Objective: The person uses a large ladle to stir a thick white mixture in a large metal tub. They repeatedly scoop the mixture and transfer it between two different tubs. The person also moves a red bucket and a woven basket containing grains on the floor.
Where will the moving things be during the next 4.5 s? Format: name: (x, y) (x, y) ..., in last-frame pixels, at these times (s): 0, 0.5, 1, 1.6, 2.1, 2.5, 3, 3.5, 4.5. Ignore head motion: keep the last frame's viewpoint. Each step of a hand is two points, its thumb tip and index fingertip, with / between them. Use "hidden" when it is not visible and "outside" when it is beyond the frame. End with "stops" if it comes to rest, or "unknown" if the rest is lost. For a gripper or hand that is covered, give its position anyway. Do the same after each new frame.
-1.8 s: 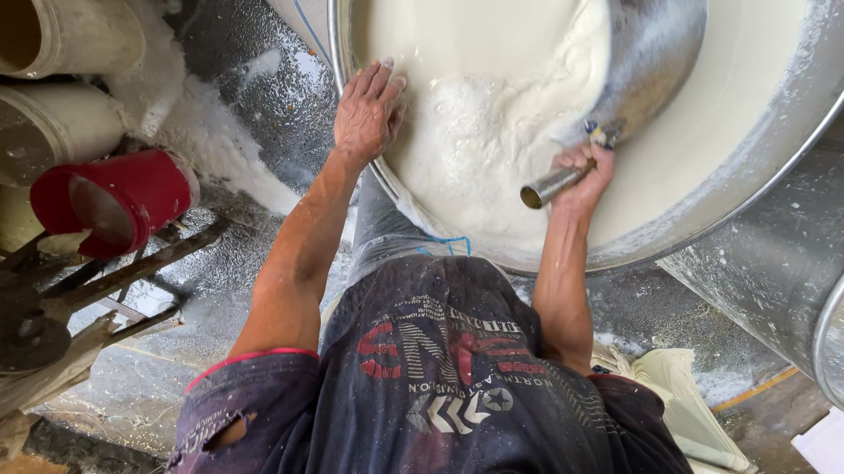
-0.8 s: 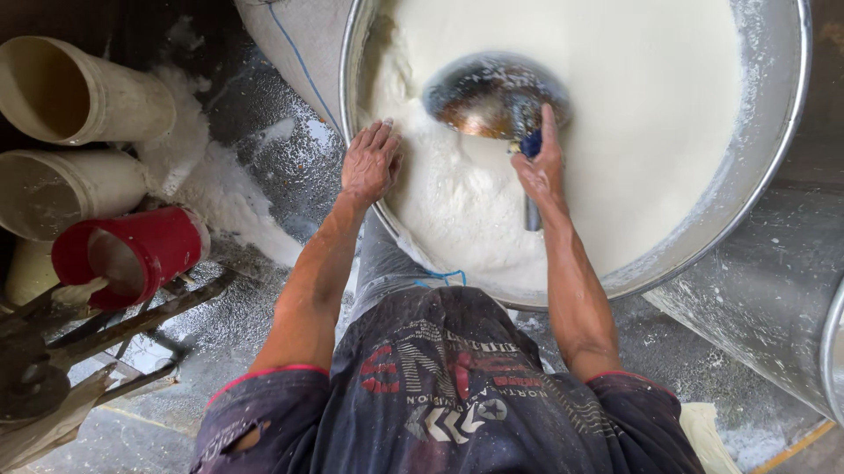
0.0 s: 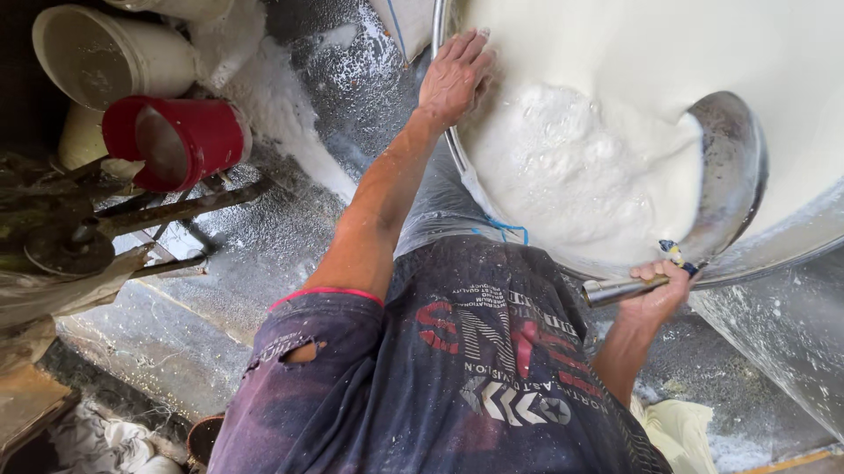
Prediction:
large metal ladle: (724, 184) (735, 50) outside (652, 86) (713, 203) (737, 114) outside outside (719, 202)
right hand: (666, 263)/(690, 260) (679, 129)/(672, 138) (624, 10)/outside (644, 162)/(710, 113) (655, 273)/(679, 267) (659, 197)/(656, 202) (677, 4)/(677, 11) (629, 64)/outside (661, 264)/(669, 261)

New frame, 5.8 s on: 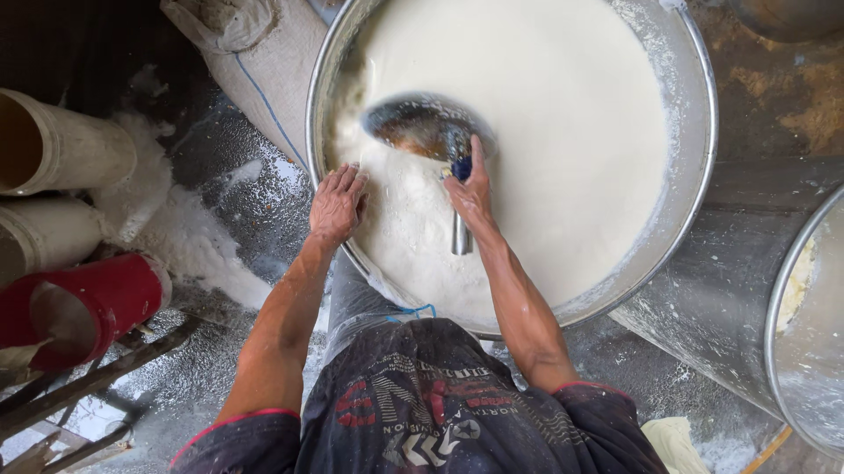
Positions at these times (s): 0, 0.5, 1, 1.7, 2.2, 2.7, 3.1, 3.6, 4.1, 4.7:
large metal ladle: (430, 129) (500, 207) (369, 195) (614, 277) outside outside outside outside outside outside
left hand: (364, 196)/(364, 176) (369, 211)/(353, 187) (323, 270)/(297, 258) (389, 281)/(391, 257) (382, 283)/(391, 259) outside outside outside outside (396, 292)/(409, 261)
right hand: (450, 176)/(480, 130) (523, 259)/(547, 219) (449, 254)/(453, 212) (501, 311)/(504, 314) outside outside outside outside outside outside

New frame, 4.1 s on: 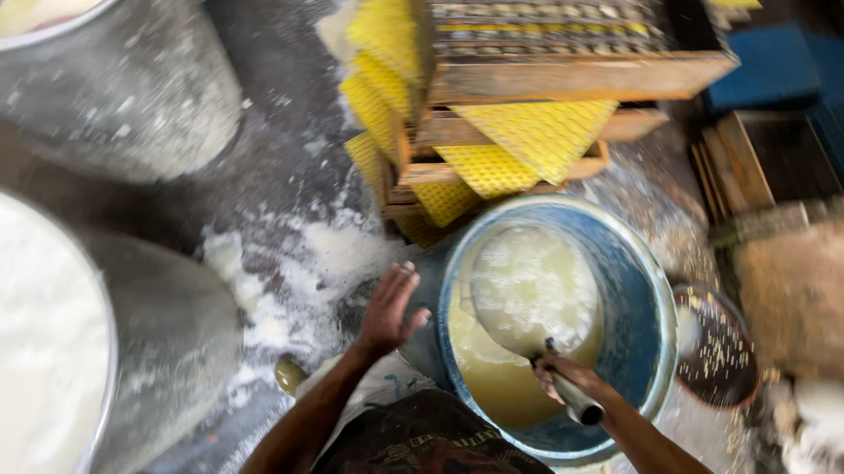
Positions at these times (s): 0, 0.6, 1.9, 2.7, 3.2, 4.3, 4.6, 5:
large metal ladle: (530, 292) (414, 261) outside outside (280, 147) (529, 299) (541, 284) (518, 256)
left hand: (424, 309)/(412, 276) (33, 458)/outside outside outside outside (491, 348)/(492, 326) (465, 330)/(462, 297) (218, 352)/(176, 341)
right hand: (543, 358)/(542, 368) (436, 333)/(439, 342) outside outside (281, 229)/(286, 226) (513, 336)/(505, 339) (535, 339)/(536, 347) (523, 320)/(524, 329)

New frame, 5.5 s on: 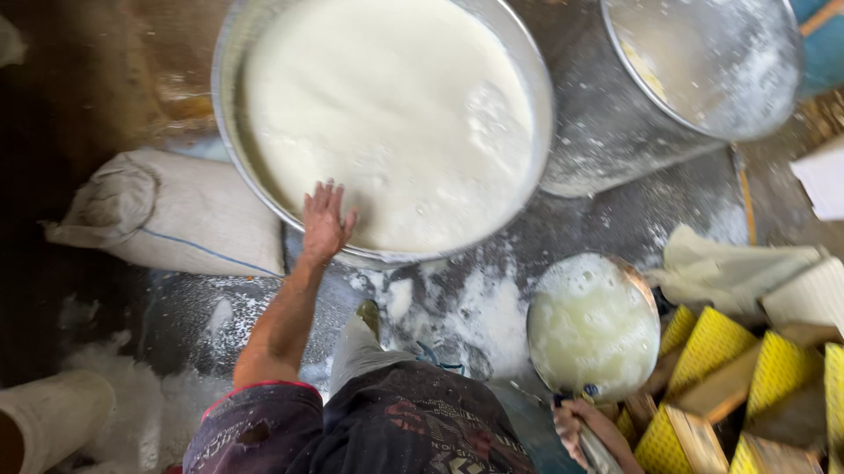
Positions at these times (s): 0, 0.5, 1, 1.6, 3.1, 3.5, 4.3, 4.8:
large metal ladle: (592, 332) (456, 140) (406, 51) (443, 100) (343, 70) (373, 111) (500, 120) (414, 66)
left hand: (354, 212)/(340, 186) (346, 196)/(321, 184) (338, 199)/(317, 193) (334, 206)/(314, 199) (334, 200)/(320, 192) (335, 201)/(319, 192) (336, 202)/(316, 187) (336, 198)/(314, 184)
right hand: (562, 396)/(560, 407) (461, 203)/(468, 207) (414, 107)/(420, 109) (461, 127)/(459, 127) (366, 96)/(364, 63) (419, 127)/(406, 84) (519, 174)/(525, 173) (439, 128)/(445, 133)

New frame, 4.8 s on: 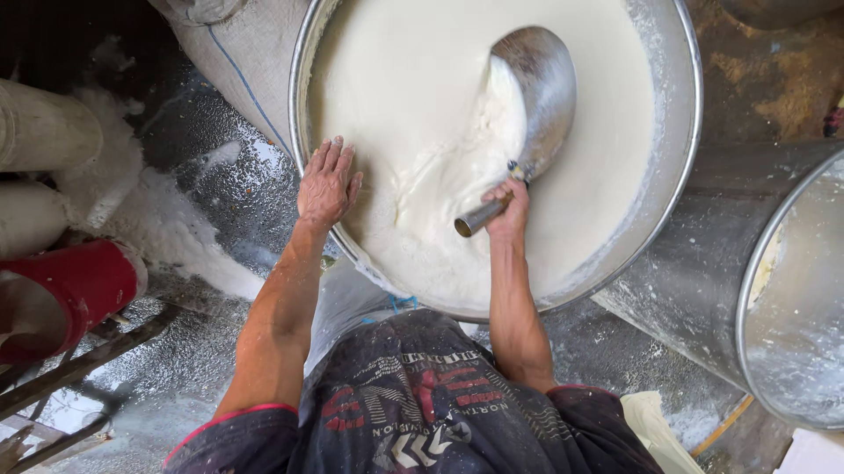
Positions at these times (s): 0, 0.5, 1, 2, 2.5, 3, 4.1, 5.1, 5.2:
large metal ladle: (541, 103) (440, 11) (454, 117) (546, 199) (498, 60) (405, 72) (569, 236) (438, 10) (417, 24)
right hand: (512, 180)/(513, 189) (455, 92)/(473, 67) (478, 174)/(507, 130) (515, 265)/(517, 271) (487, 145)/(491, 147) (444, 128)/(464, 79) (544, 300)/(572, 291) (456, 101)/(468, 78) (448, 102)/(464, 68)

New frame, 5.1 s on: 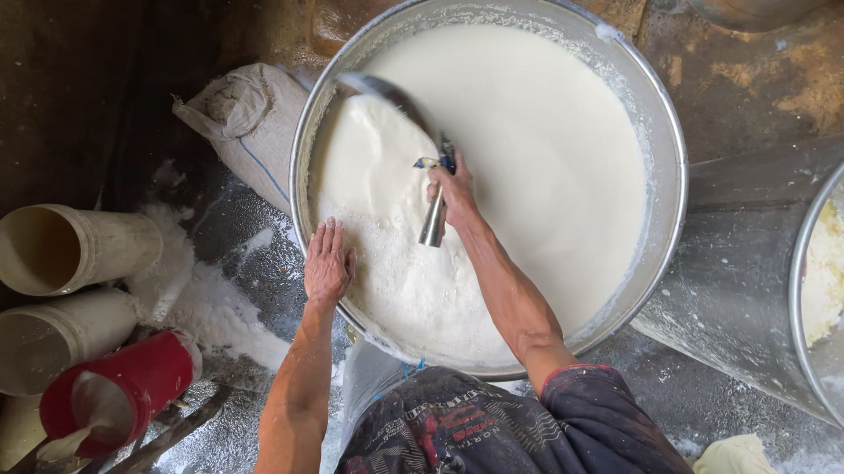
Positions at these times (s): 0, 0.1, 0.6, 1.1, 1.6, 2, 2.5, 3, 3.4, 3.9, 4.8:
large metal ladle: (402, 105) (386, 120) (456, 189) (552, 253) (527, 252) (476, 163) (384, 146) (454, 211) (539, 253) (532, 255) (374, 167)
left hand: (351, 248)/(337, 223) (351, 248)/(336, 222) (349, 250)/(337, 226) (354, 252)/(343, 227) (352, 257)/(343, 229) (349, 253)/(339, 226) (346, 248)/(332, 222) (369, 289)/(364, 269) (367, 318)/(364, 294) (355, 336)/(340, 309) (361, 332)/(337, 300)
right hand: (432, 175)/(441, 152) (423, 177)/(435, 145) (487, 229)/(500, 180) (555, 308)/(600, 280) (518, 315)/(522, 314) (482, 232)/(484, 229) (423, 191)/(439, 148) (490, 248)/(497, 198) (550, 309)/(587, 270) (526, 323)/(531, 321) (413, 206)/(429, 163)

